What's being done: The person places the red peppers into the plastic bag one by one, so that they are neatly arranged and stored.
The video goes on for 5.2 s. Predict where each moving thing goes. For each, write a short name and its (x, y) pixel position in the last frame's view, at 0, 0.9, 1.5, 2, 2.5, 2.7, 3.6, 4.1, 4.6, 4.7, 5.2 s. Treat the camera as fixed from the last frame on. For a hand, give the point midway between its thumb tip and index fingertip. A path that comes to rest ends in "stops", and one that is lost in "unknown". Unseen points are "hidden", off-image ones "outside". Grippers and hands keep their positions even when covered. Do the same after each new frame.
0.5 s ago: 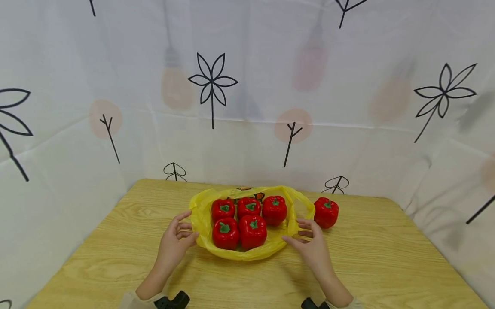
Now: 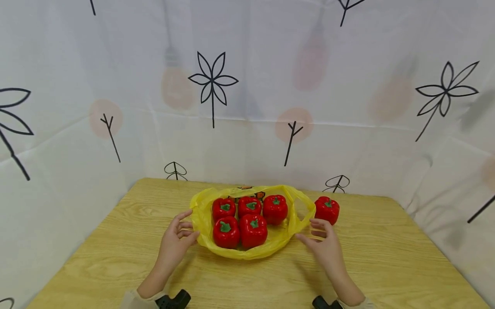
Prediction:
red bell pepper: (326, 211) (326, 211) (326, 211) (326, 211) (327, 212) (328, 212) (333, 206) (333, 202) (326, 201) (324, 201) (315, 201)
right hand: (311, 227) (332, 220) (342, 212) (340, 208) (338, 207) (339, 208) (347, 201) (347, 197) (341, 197) (339, 198) (329, 197)

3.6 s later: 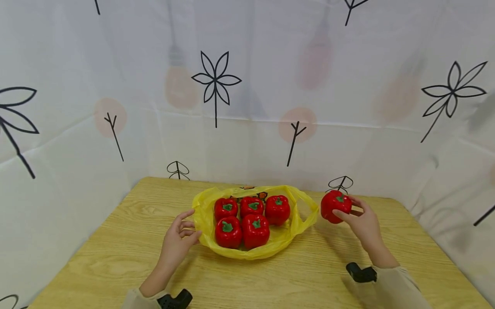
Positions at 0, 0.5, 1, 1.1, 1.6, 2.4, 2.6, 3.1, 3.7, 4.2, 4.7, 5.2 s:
red bell pepper: (336, 207) (336, 203) (329, 202) (327, 202) (318, 202) (298, 207) (294, 209) (286, 215) (283, 222) (282, 226) stops
right hand: (350, 202) (350, 198) (344, 199) (342, 199) (332, 198) (310, 204) (305, 206) (296, 212) (294, 218) (292, 223) (292, 223) (301, 217)

